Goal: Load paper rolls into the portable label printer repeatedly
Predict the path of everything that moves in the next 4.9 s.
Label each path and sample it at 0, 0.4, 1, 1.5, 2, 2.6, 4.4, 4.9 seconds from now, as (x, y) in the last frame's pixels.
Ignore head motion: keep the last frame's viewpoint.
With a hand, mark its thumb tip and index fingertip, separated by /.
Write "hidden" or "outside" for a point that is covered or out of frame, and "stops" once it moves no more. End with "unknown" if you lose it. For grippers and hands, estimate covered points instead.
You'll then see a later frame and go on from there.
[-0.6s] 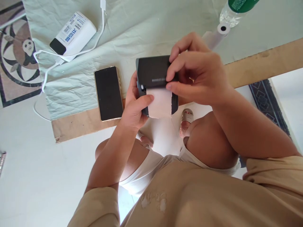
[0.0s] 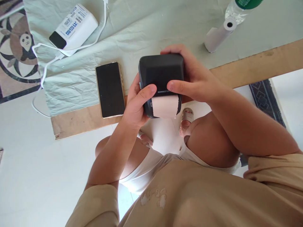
black portable label printer: (161, 84) (162, 84) (161, 84) (163, 83) (165, 82) (170, 84) (163, 80) (162, 80)
paper roll with wide black core: (165, 105) (166, 104) (165, 104) (166, 101) (165, 88) (172, 86) (194, 54) (194, 54)
paper roll with narrow core: (222, 35) (222, 35) (222, 35) (222, 35) (222, 35) (222, 35) hidden (163, 76)
left hand: (155, 79)/(156, 72) (157, 79)/(156, 72) (156, 80)/(157, 71) (140, 73)/(155, 74) (144, 71)/(160, 72) (162, 79)/(164, 68) (147, 71)/(157, 70) (148, 72)/(157, 72)
right hand: (167, 88)/(161, 57) (167, 88)/(161, 56) (166, 87)/(160, 56) (167, 81)/(164, 54) (179, 71)/(185, 44) (173, 90)/(167, 76) unknown

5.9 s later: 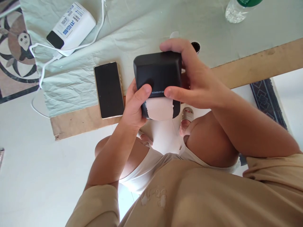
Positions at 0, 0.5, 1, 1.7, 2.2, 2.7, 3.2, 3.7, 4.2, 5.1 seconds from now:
black portable label printer: (158, 84) (160, 85) (159, 84) (167, 85) (165, 83) (157, 76) (156, 77) (156, 77) (158, 78) (163, 81)
paper roll with wide black core: (195, 49) (195, 49) (195, 49) (195, 49) (195, 49) (195, 49) (187, 55) (191, 52) (198, 47) hidden
paper roll with narrow core: (160, 107) (161, 108) (158, 104) (168, 86) (187, 75) (241, 19) (230, 27) stops
left hand: (147, 81)/(153, 77) (153, 83)/(155, 78) (139, 75)/(149, 76) (154, 77)/(162, 75) (151, 76)/(159, 73) (134, 71)/(152, 72) (135, 71)/(153, 73) (136, 71)/(152, 72) (136, 72)/(154, 74) (148, 72)/(156, 71)
right hand: (164, 92)/(159, 54) (163, 91)/(160, 55) (167, 92)/(162, 54) (184, 64)/(180, 66) (189, 82)/(178, 62) (194, 57)/(195, 21) (179, 70)/(176, 47) unknown

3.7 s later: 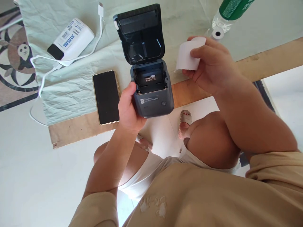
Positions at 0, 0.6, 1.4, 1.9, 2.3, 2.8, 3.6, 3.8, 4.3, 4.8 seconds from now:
black portable label printer: (151, 84) (153, 85) (158, 88) (156, 88) (158, 89) (154, 88) (155, 90) (156, 89) (165, 90) (155, 86)
paper roll with wide black core: (182, 62) (186, 59) (182, 60) (157, 85) (159, 93) (158, 108) (156, 107) (156, 105) (166, 90) (205, 57)
left hand: (133, 79)/(148, 80) (133, 80)/(150, 81) (143, 80)/(151, 79) (143, 81)/(150, 79) (157, 94)/(150, 78) (151, 89)/(146, 76) (135, 82)/(145, 81) (135, 82)/(147, 81) (156, 88)/(158, 73) (140, 82)/(148, 77)

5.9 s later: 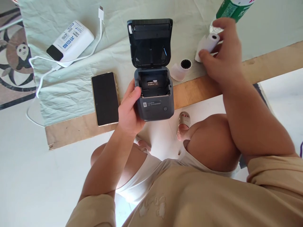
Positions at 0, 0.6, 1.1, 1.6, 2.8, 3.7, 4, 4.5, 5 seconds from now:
black portable label printer: (154, 90) (155, 90) (154, 91) (158, 92) (156, 94) (160, 93) (161, 96) (162, 94) (158, 94)
paper roll with narrow core: (208, 46) (196, 49) (153, 88) (159, 95) (158, 111) (161, 95) (162, 89) (175, 81) (215, 40)
left hand: (140, 84)/(146, 76) (142, 84)/(147, 76) (141, 84)/(149, 82) (158, 99)/(150, 83) (145, 86)/(151, 82) (143, 85)/(153, 83) (150, 90)/(155, 81) (150, 89)/(156, 80) (144, 84)/(153, 86)
right hand: (200, 58)/(210, 27) (192, 70)/(190, 22) (165, 92)/(163, 94) (185, 54)/(185, 17) (160, 95)/(157, 74) (181, 73)/(177, 78) (174, 78)/(170, 79) (171, 98)/(167, 77) (194, 39)/(193, 40)

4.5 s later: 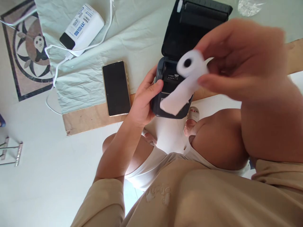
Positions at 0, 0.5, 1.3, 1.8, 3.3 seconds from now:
black portable label printer: (174, 83) (170, 82) (166, 79) (170, 80) (166, 82)
paper roll with wide black core: (204, 52) (204, 52) (199, 51) hidden (169, 103)
paper roll with narrow core: (192, 66) (246, 14) (234, 20) stops
left hand: (162, 77)/(169, 67) (156, 72)/(165, 73) (146, 73)/(158, 69) (157, 72)/(165, 66) (164, 84)/(159, 70)
right hand: (185, 87)/(182, 63) (218, 15)/(215, 17) (195, 65)/(197, 20) unknown

